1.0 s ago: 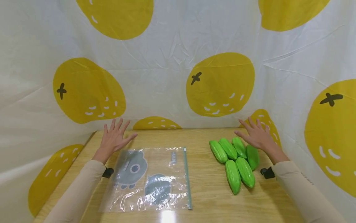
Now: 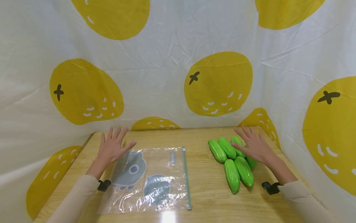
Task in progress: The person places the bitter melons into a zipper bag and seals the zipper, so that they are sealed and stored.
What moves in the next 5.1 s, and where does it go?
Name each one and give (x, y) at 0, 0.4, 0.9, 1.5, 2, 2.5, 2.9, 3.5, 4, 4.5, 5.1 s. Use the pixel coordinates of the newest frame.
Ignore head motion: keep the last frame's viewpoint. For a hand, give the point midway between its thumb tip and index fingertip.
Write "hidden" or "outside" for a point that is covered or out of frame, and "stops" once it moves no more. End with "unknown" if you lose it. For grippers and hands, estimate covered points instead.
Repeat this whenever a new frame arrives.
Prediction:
left hand: (133, 136) (136, 143) (146, 151) (165, 159) (178, 167) (185, 173) (185, 174) (184, 173) (188, 173) (187, 173) (185, 168)
right hand: (238, 137) (236, 147) (225, 154) (207, 162) (196, 167) (193, 169) (192, 170) (191, 170) (191, 171) stops

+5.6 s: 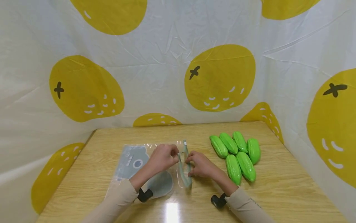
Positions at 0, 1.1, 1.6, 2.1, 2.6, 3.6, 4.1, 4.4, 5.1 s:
right hand: (191, 170) (191, 170) (192, 170) (191, 170) (191, 170) (206, 153) (222, 145) stops

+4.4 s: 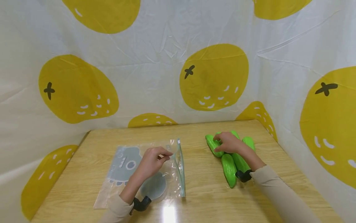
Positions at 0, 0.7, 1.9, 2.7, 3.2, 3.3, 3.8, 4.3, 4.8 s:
green bitter melon: (214, 146) (213, 145) (210, 147) (209, 148) (208, 146) (208, 145) (207, 144) (203, 146) (197, 149)
right hand: (218, 146) (215, 145) (215, 147) (214, 148) (215, 147) (215, 146) (214, 145) (210, 146) (205, 150)

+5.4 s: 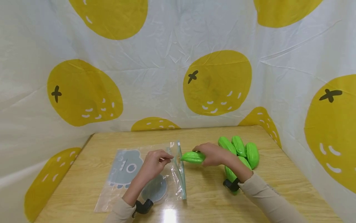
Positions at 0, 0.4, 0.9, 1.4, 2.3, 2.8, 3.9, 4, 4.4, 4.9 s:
green bitter melon: (194, 157) (190, 160) (188, 163) (185, 166) (183, 168) (179, 168) (162, 172) stops
right hand: (202, 158) (198, 160) (195, 164) (192, 167) (196, 166) (192, 168) (179, 171) (180, 171) (186, 167) (196, 162)

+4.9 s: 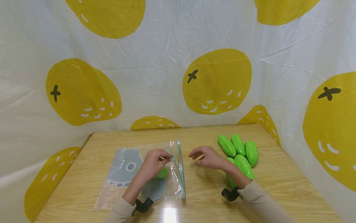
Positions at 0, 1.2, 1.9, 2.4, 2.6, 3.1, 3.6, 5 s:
green bitter melon: (251, 154) (251, 154) (251, 154) (251, 154) (252, 154) (252, 154) (253, 155) (252, 146)
right hand: (196, 161) (221, 146) (243, 142) (258, 150) (259, 153) (256, 158) (258, 159) (258, 149)

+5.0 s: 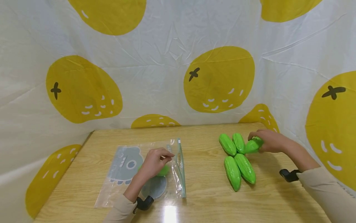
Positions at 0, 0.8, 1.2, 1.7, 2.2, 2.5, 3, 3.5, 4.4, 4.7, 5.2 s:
green bitter melon: (253, 146) (240, 143) (229, 144) (219, 144) (210, 147) (208, 149) (204, 149) (201, 151) (197, 155) (196, 156) (193, 157)
right hand: (259, 148) (242, 146) (235, 145) (225, 145) (217, 148) (215, 149) (211, 150) (209, 152) (203, 156) stops

